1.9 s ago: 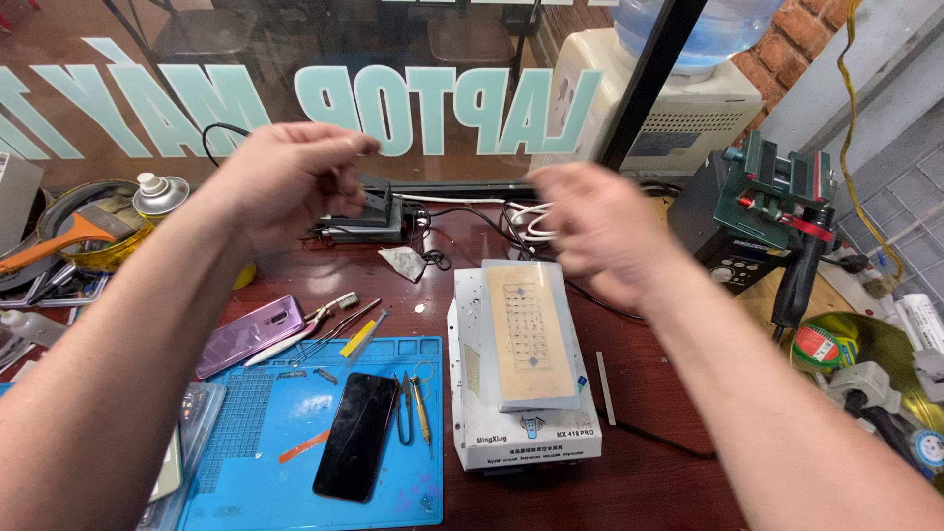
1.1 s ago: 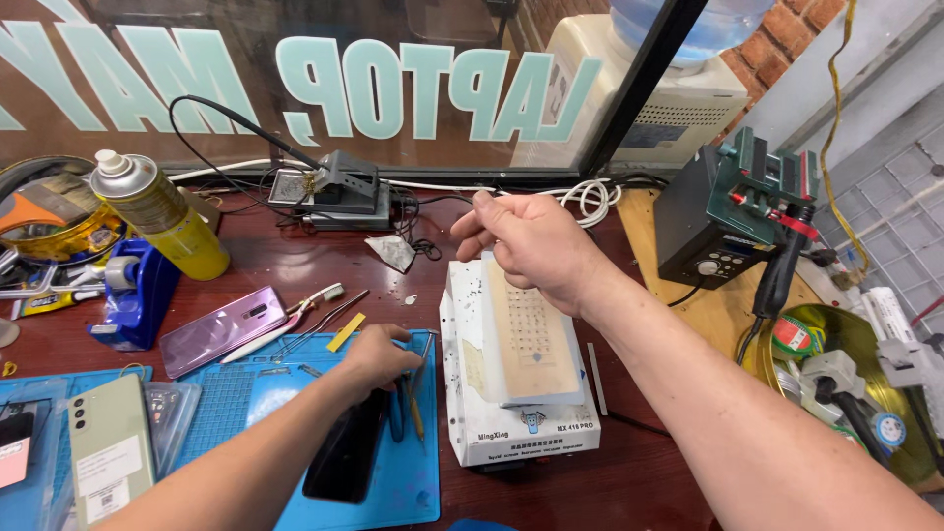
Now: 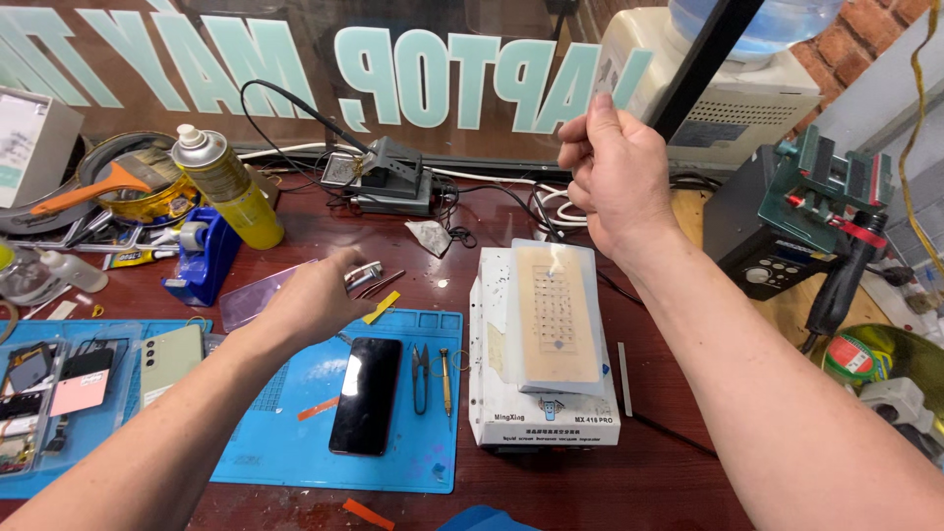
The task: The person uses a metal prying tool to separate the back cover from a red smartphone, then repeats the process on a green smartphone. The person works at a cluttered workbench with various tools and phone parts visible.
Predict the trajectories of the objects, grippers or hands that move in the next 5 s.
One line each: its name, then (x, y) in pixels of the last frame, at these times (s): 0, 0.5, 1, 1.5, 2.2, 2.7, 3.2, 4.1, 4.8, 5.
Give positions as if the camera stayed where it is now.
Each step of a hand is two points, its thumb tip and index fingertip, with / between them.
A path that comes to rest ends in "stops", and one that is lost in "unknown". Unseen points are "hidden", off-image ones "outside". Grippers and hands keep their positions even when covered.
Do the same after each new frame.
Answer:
gray precision screwdriver: (358, 276) (315, 292) (376, 290) (390, 298) (449, 285) (417, 295) (374, 264) hidden hidden hidden
left hand: (371, 312)/(364, 267) (328, 262)/(353, 271) (385, 306)/(365, 307) (386, 281)/(396, 289) (454, 297)/(463, 274) (443, 252)/(456, 253) (420, 264)/(414, 273) (434, 262)/(435, 286) (429, 160)/(490, 176) (432, 178)/(483, 189)
right hand: (606, 96)/(569, 135) (461, 168)/(427, 186) (404, 291)/(406, 311) (427, 269)/(428, 290) (462, 268)/(465, 273) (500, 235)/(498, 261) (645, 24)/(621, 52) (563, 133)/(528, 142) (472, 180)/(448, 180) (459, 216)/(450, 203)

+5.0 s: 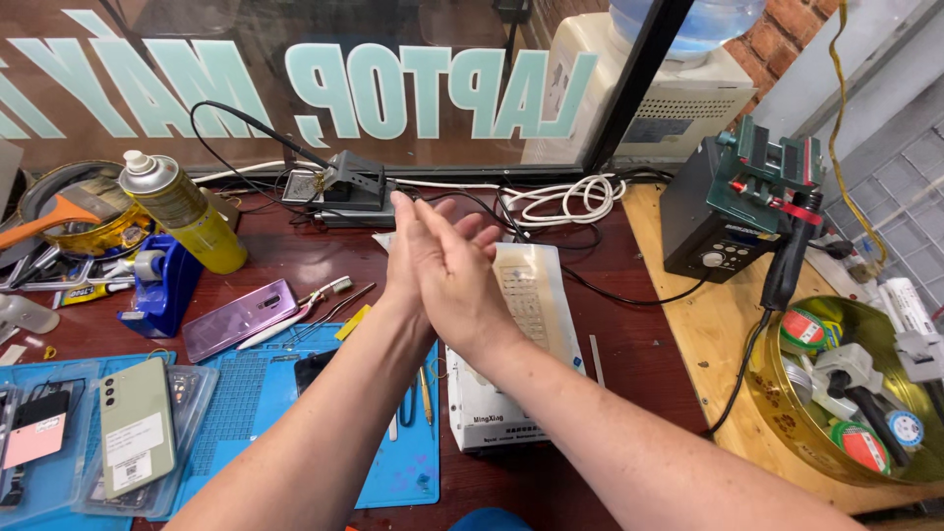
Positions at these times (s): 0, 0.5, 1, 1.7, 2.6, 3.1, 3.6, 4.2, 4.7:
left hand: (396, 191)/(447, 198) (453, 263)/(471, 286) (289, 220)/(292, 216) (383, 206)/(389, 190) (335, 209)/(321, 215) (386, 171)/(384, 173) (652, 127)/(673, 57) (707, 263)/(707, 254) (639, 257)/(641, 253)
right hand: (425, 225)/(415, 214) (446, 253)/(424, 259) (504, 211)/(493, 200) (499, 167)/(493, 161) (515, 255)/(535, 259) (556, 249)/(567, 222) (692, 108)/(673, 117) outside (637, 368)/(647, 357)

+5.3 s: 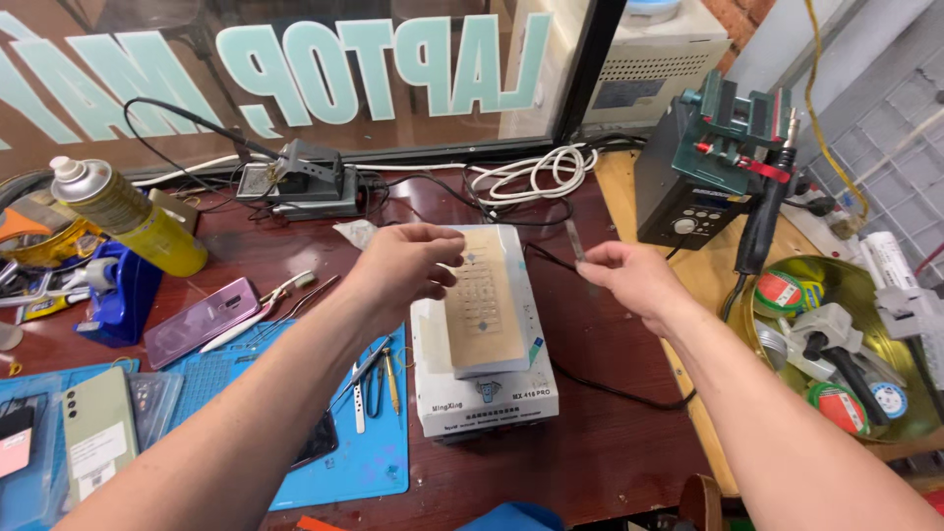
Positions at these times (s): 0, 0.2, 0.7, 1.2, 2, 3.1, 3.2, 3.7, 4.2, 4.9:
red smartphone: (319, 440) (319, 440) (319, 440) (319, 440) (264, 419) (449, 303) (423, 292) (413, 283) (436, 289) (429, 292)
flat metal prying tool: (580, 254) (541, 240) (455, 230) (429, 232) (489, 217) (523, 201) (562, 222) (520, 274) (521, 214) (516, 213)
left hand: (462, 242)/(465, 244) (534, 218)/(541, 233) (442, 206)/(445, 220) (415, 222)/(420, 233) (303, 390)/(247, 371) (451, 290)/(452, 260) (427, 279)/(430, 261) (430, 285)/(445, 290) (438, 285)/(467, 297) (417, 263)/(461, 283)
right hand: (580, 269)/(578, 265) (548, 251)/(543, 252) (700, 279)/(710, 280) (440, 255)/(425, 233) (479, 229)/(461, 245) (539, 205)/(541, 209) (538, 238)/(540, 245) (513, 282)/(516, 282) (497, 228)/(485, 226) (499, 232)/(489, 233)

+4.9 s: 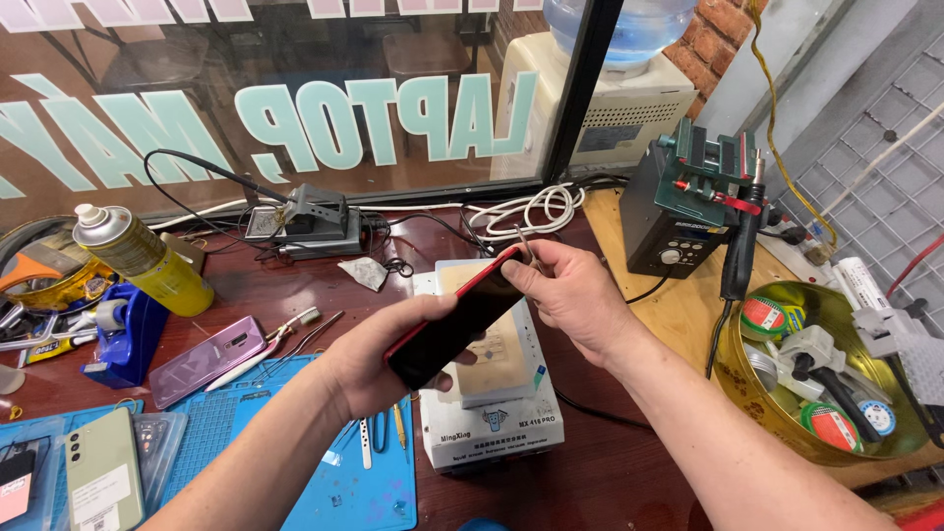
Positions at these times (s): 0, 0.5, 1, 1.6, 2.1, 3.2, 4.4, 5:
red smartphone: (457, 317) (449, 316) (450, 321) (451, 323) (450, 321) (448, 320) (436, 317) (439, 319)
flat metal prying tool: (525, 248) (589, 254) (562, 284) (557, 291) (551, 299) (525, 255) (480, 290) (486, 270)
left hand: (439, 293)/(475, 312) (432, 301)/(429, 297) (441, 282)/(428, 291) (443, 281)/(426, 295) (443, 281)/(428, 288) stops
right hand: (511, 265)/(501, 266) (564, 261)/(545, 280) (529, 280)/(519, 282) (528, 298)/(518, 296) (516, 310)/(513, 304) (493, 263)/(488, 263) (452, 291)/(449, 283) (459, 285)/(458, 281)

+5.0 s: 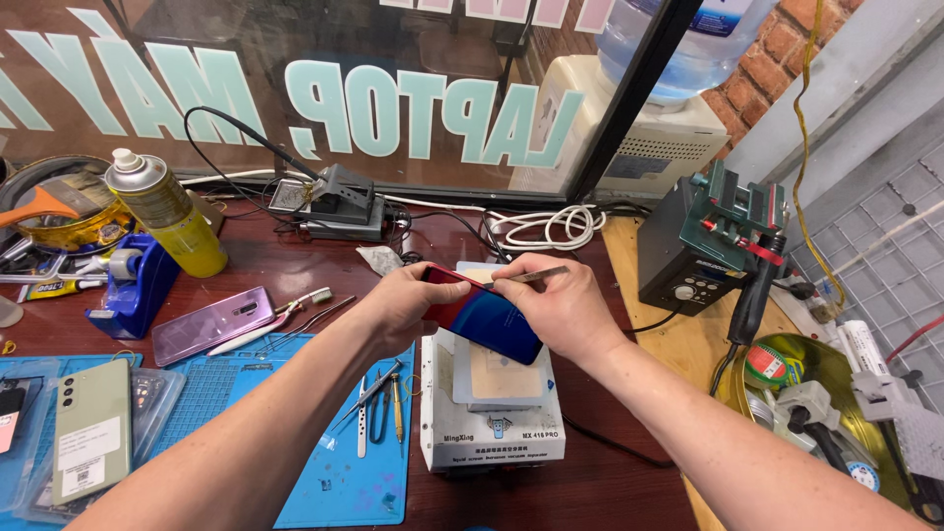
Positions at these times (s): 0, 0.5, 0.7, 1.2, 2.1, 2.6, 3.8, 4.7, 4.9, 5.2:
red smartphone: (484, 316) (483, 314) (486, 315) (481, 313) (507, 291) (524, 313) (503, 305) (485, 308) (486, 310) (491, 315)
flat metal prying tool: (528, 276) (533, 271) (551, 261) (616, 250) (602, 267) (589, 273) (605, 268) (605, 287) (610, 303) (609, 309)
left hand: (465, 286)/(460, 283) (467, 286)/(463, 286) (466, 286)/(462, 287) (459, 273)/(456, 285) (479, 301)/(487, 295) (516, 340)/(515, 316) (483, 297)/(505, 318) (444, 307)/(461, 314) (443, 305)/(460, 307) (430, 279)/(461, 293)
right hand: (500, 286)/(498, 282) (505, 279)/(501, 276) (522, 268)/(518, 263) (574, 251)/(563, 241) (561, 262)/(543, 263) (539, 287)/(546, 246) (564, 273)/(549, 256) (578, 286)/(559, 287) (573, 297)/(558, 292) (568, 313)/(559, 303)

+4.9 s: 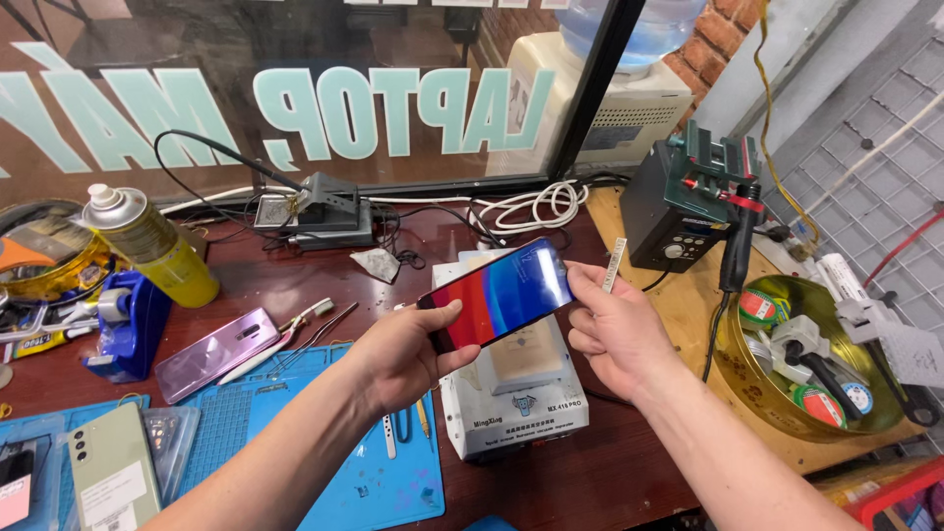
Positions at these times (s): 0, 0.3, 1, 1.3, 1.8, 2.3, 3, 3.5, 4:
red smartphone: (496, 296) (501, 300) (519, 322) (516, 322) (521, 298) (530, 321) (523, 322) (508, 321) (511, 323)
flat metal prying tool: (612, 267) (611, 273) (607, 305) (608, 305) (620, 253) (619, 253) (587, 275) (583, 283) (574, 284)
left hand: (454, 300)/(469, 299) (437, 278)/(467, 285) (456, 278)/(473, 292) (466, 290)/(475, 294) (472, 306)/(485, 311) (500, 340)/(519, 342) (519, 325)/(531, 310) (512, 323)/(502, 298) (534, 332)/(506, 294)
right hand: (577, 268)/(561, 266) (574, 284)/(562, 277) (580, 326)/(569, 327) (577, 326)/(570, 326) (600, 260)/(595, 284) (593, 268)/(572, 264) (551, 288)/(532, 296) (547, 323)/(526, 316) (547, 326)/(543, 325)

